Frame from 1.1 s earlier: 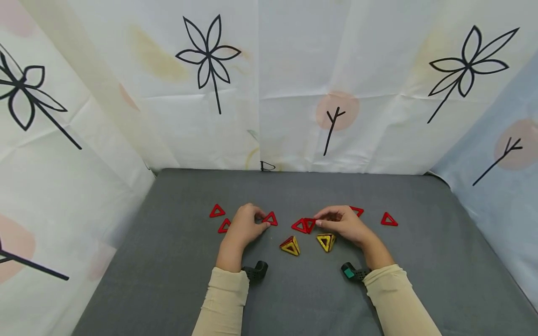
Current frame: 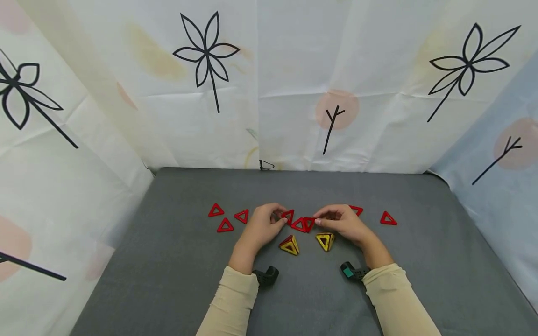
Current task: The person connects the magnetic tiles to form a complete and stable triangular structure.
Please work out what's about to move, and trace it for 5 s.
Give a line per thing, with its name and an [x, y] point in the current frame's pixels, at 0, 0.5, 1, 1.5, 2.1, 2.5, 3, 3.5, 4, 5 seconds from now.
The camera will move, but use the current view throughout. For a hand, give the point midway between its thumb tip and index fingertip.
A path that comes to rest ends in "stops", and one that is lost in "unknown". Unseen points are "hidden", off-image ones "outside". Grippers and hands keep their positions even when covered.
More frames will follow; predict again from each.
red and yellow triangular tile: [288, 217] [295, 221] [296, 223] [299, 224] stops
left hand: [287, 218] [294, 219] [295, 219] [297, 223] [299, 225] stops

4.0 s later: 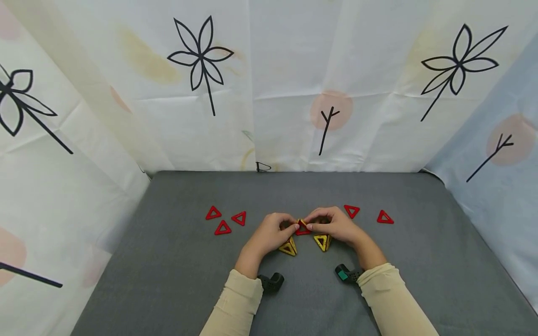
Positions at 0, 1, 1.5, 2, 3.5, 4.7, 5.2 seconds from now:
left hand: [299, 228] [299, 226] [297, 228] [296, 227] [297, 228] [242, 217] [245, 218]

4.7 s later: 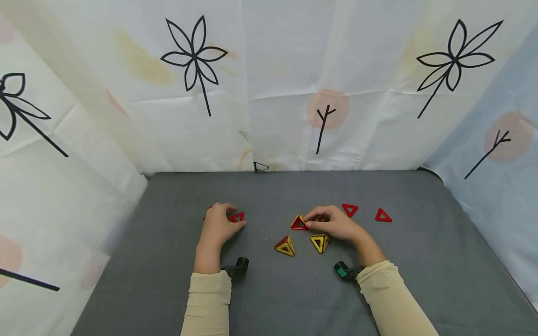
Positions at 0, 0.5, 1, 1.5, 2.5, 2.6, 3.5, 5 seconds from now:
red and yellow triangular tile: [238, 217] [242, 217] [267, 216] [290, 227] [297, 230] [296, 233] [298, 232] [299, 224]
left hand: [239, 217] [242, 218] [266, 220] [287, 230] [296, 227] [296, 226] [289, 227] [294, 225]

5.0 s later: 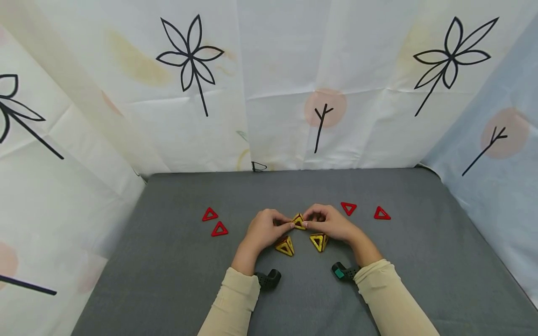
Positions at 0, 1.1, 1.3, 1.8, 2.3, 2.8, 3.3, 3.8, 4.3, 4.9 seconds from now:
red triangular tile: [219, 230] [219, 230] [219, 230] [219, 230] [219, 230] [220, 228] [225, 224] [239, 219] [255, 216] [274, 215]
red triangular tile: [348, 208] [348, 208] [348, 208] [348, 208] [348, 208] [348, 208] [349, 208] [346, 208] [338, 207] [333, 208]
left hand: [293, 225] [292, 225] [288, 222] [242, 210] [211, 222] [216, 229] [222, 227] [236, 221] [253, 217] [272, 216]
right hand: [302, 224] [302, 224] [306, 221] [328, 209] [357, 213] [358, 215] [353, 211] [347, 210] [339, 209] [334, 209]

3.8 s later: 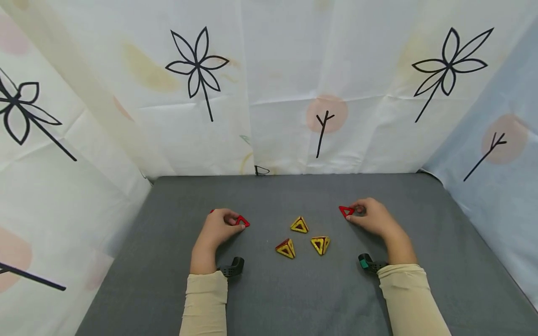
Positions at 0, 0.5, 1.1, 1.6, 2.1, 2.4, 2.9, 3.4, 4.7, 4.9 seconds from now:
red and yellow triangular tile: [299, 226] [299, 226] [299, 226] [301, 226] [311, 231] stops
red and yellow triangular tile: [303, 224] [303, 224] [303, 224] [305, 224] [315, 229] stops
red and yellow triangular tile: [297, 223] [297, 223] [297, 223] [299, 223] [310, 226] stops
red and yellow triangular tile: [299, 226] [299, 226] [299, 226] [301, 226] [309, 231] stops
red triangular tile: [242, 221] [257, 219] [276, 218] [286, 221] [301, 233] [301, 233] [303, 230] [302, 232] [293, 222] [292, 220]
red triangular tile: [346, 212] [338, 211] [334, 211] [331, 212] [330, 212] [329, 212] [329, 212] [329, 212] [326, 212] [323, 211]
yellow tile pyramid with red edge: [286, 248] [286, 248] [286, 248] [286, 248] [290, 253] [291, 253] stops
left hand: [239, 224] [255, 219] [274, 219] [286, 222] [301, 233] [301, 234] [307, 231] [308, 234] [291, 225] [290, 223]
right hand: [348, 214] [340, 213] [336, 213] [334, 213] [332, 214] [331, 214] [331, 214] [331, 214] [327, 214] [323, 214]

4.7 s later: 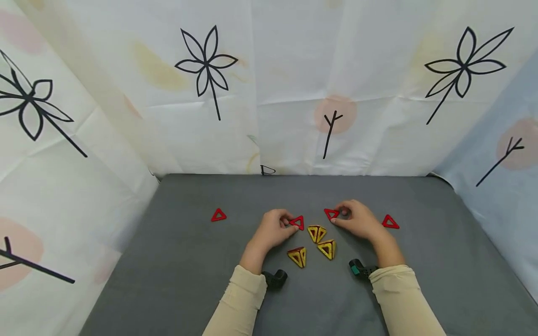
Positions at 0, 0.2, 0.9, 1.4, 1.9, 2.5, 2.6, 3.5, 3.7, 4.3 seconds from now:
red triangular tile: [298, 223] [298, 221] [299, 217] [303, 216] [304, 216] [304, 216] [304, 216] [308, 218] stops
red triangular tile: [332, 214] [329, 212] [321, 212] [314, 215] stops
left hand: [296, 225] [295, 224] [297, 219] [299, 219] [300, 220] [299, 219] [300, 219] [303, 219] [299, 216] [240, 202]
right hand: [333, 216] [329, 216] [326, 213] [321, 217] [321, 217] [320, 216] [319, 215] stops

